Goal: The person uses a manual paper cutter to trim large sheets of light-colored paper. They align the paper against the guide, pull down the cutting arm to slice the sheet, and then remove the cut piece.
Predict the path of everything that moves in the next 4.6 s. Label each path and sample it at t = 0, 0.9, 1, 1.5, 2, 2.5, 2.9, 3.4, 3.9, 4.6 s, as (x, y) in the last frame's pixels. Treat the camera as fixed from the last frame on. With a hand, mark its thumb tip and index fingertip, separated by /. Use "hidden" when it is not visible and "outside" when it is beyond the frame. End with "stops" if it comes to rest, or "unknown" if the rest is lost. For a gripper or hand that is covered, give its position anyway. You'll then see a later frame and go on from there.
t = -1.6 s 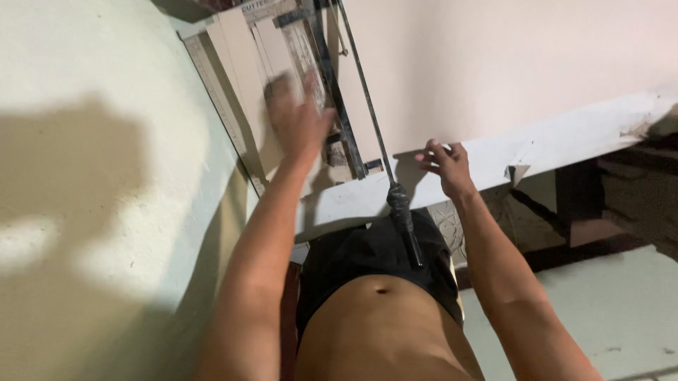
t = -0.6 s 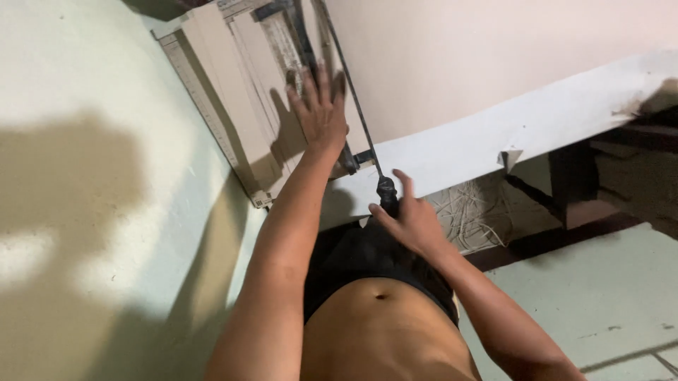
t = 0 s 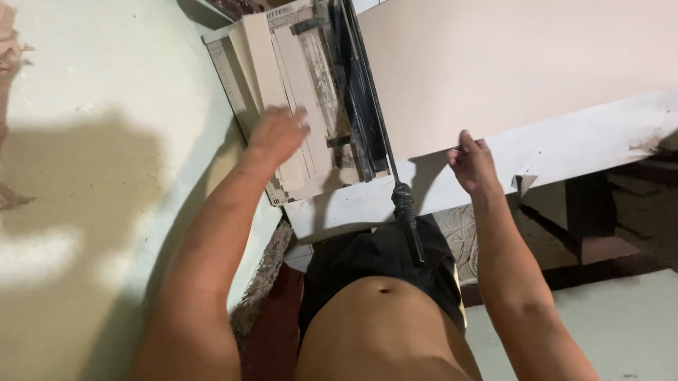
beige paper strip: hidden hidden hidden (360, 76) (265, 92) (260, 91) (260, 91) (260, 91) hidden hidden
beige paper strip: hidden hidden hidden hidden hidden hidden hidden (360, 71) (269, 90) (249, 99)
left hand: (297, 144)/(303, 134) (361, 132)/(351, 79) (360, 132)/(350, 79) (379, 116)/(378, 104) (298, 146)/(305, 126) (357, 113)/(336, 65) (362, 131)/(355, 80) (369, 130)/(364, 98) (301, 149)/(308, 153) (369, 134)/(356, 79)
right hand: (466, 132)/(469, 142) (402, 165)/(416, 153) (381, 205)/(404, 168) (400, 205)/(414, 175) (473, 130)/(479, 137) (444, 136)/(448, 139) (406, 186)/(421, 155) (393, 211)/(413, 174) (465, 125)/(469, 135) (431, 138)/(428, 151)

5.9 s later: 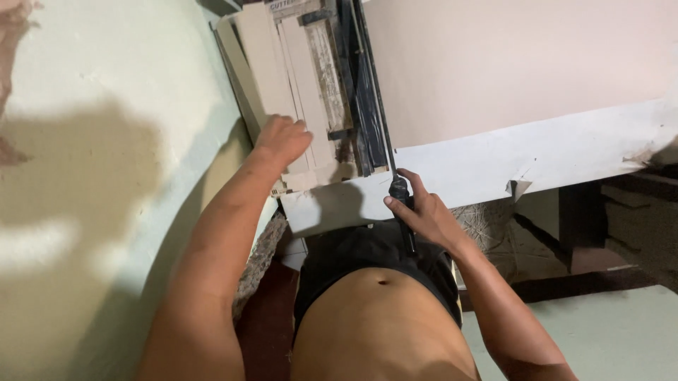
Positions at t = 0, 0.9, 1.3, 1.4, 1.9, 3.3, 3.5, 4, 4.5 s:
large beige paper sheet: (519, 61) (513, 64) (508, 88) (509, 91) (493, 75) (502, 64) (502, 64) (481, 79) (483, 66)
stack of beige paper strips: (275, 90) (271, 83) (274, 83) stops
beige paper strip: hidden hidden hidden hidden hidden (367, 69) (360, 101) (271, 75) hidden
left hand: (297, 140)/(297, 149) (283, 94)/(244, 69) (278, 97)/(240, 78) (276, 97)/(240, 76) (290, 98)/(248, 85) (375, 128)/(365, 90) (376, 144)/(372, 150) (301, 133)/(313, 112) (365, 126)/(358, 68)
right hand: (387, 203)/(397, 175) (467, 115)/(473, 128) (463, 155)/(467, 158) (462, 160)/(467, 163) (448, 136)/(447, 138) (386, 196)/(407, 171) (433, 147)/(450, 147) (447, 146)/(452, 150) (424, 144)/(424, 144)

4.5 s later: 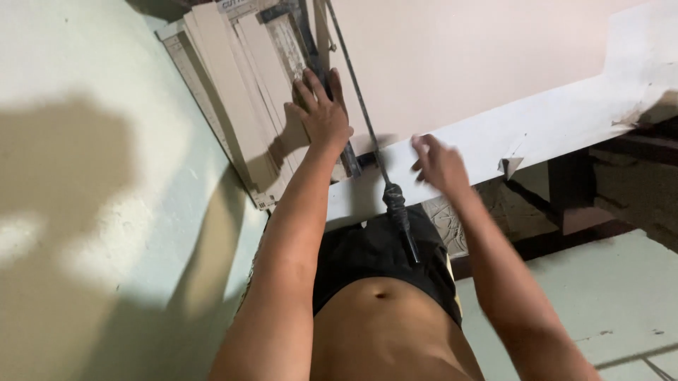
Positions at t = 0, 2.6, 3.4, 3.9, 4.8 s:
large beige paper sheet: (468, 59) (574, 78) (540, 60) (540, 60) (488, 84)
stack of beige paper strips: (244, 95) (234, 118) (237, 111) (245, 110) (246, 106)
left hand: (347, 129)/(331, 70) (222, 130)/(210, 121) (220, 127)/(209, 123) (268, 132)/(219, 121) (275, 143)/(228, 134)
right hand: (414, 149)/(413, 147) outside (506, 182)/(508, 161) (483, 159)/(500, 152) (444, 157)/(451, 160)

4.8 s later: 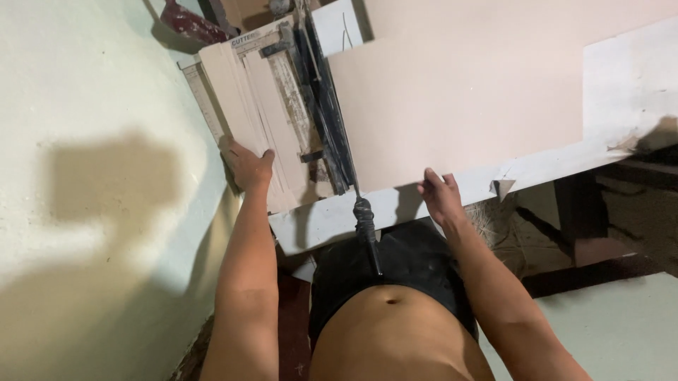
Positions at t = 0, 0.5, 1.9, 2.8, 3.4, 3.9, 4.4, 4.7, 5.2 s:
large beige paper sheet: (461, 101) (439, 102) (439, 83) (442, 89) (423, 83) (423, 83) (434, 80) (435, 81) (425, 99)
stack of beige paper strips: (246, 119) (228, 112) stops
beige paper strip: hidden hidden (329, 103) (239, 112) hidden hidden hidden hidden hidden
beige paper strip: hidden hidden hidden hidden hidden (326, 90) (273, 113) (234, 112) (230, 109)
left hand: (270, 151)/(229, 142) (301, 146)/(282, 110) (331, 148)/(318, 97) (284, 161)/(291, 154) (332, 149)/(318, 99) (337, 145)/(327, 111) (302, 172)/(309, 172) (254, 164)/(260, 167) (310, 151)/(311, 124)
right hand: (426, 169)/(434, 172) (414, 172)/(420, 174) (363, 211)/(369, 182) (411, 161)/(414, 162) (353, 208)/(377, 166) (349, 229)/(373, 192) (345, 151)/(341, 130) (413, 145)/(413, 146) (412, 159)/(415, 161)

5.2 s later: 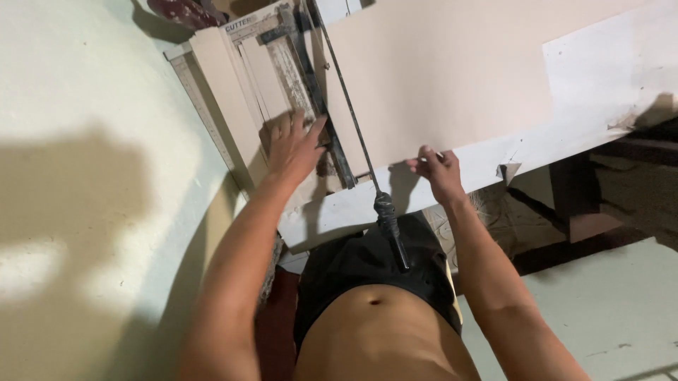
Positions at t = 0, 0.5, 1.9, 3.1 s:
large beige paper sheet: (436, 85) (428, 74) stops
left hand: (322, 147)/(321, 117) (344, 146)/(325, 96) (339, 137)/(329, 94) (348, 165)/(350, 163)
right hand: (426, 148)/(427, 150) (396, 184)/(396, 155) (407, 137)/(405, 151) (377, 220)/(383, 192)

